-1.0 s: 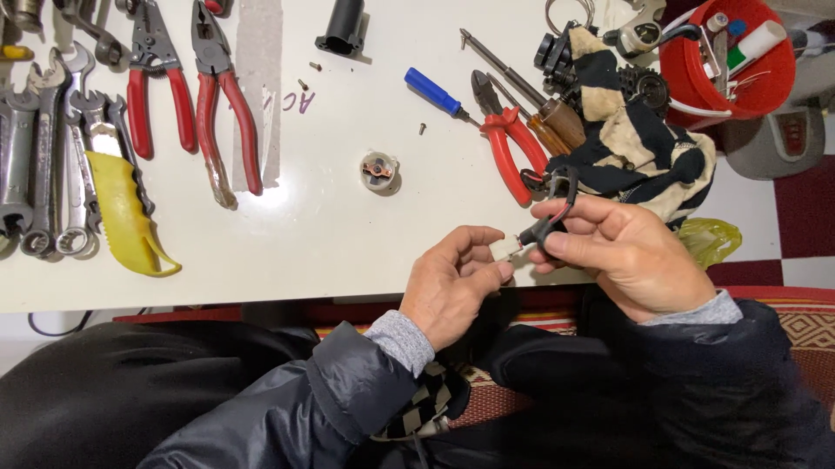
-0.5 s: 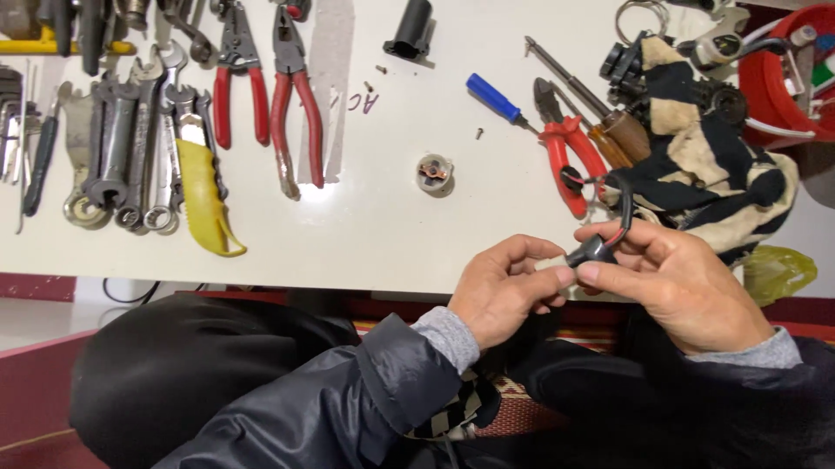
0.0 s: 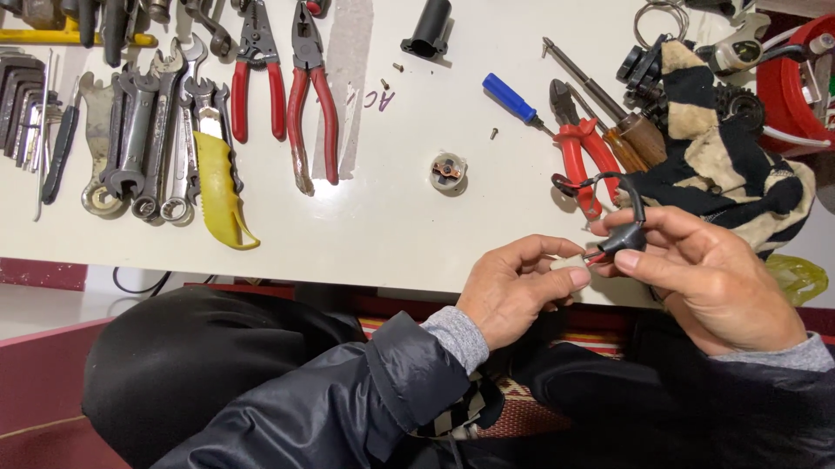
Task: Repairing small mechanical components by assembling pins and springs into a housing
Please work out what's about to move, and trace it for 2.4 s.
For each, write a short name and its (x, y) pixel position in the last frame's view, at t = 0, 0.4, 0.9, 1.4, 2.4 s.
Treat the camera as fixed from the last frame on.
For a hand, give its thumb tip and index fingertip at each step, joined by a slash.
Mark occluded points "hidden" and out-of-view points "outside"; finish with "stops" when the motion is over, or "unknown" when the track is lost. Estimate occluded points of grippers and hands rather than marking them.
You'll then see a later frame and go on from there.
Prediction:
black wire harness with white connector: (624, 237) (619, 237) (598, 242) (607, 228) (565, 224)
left hand: (585, 276)/(582, 256) (580, 276)/(580, 251) (560, 261)/(569, 243) (551, 262)/(553, 231) (525, 250)/(531, 226)
right hand: (622, 260)/(603, 221) (619, 261)/(616, 207) (565, 266)/(611, 195) (605, 244)/(619, 201) (645, 222)/(676, 184)

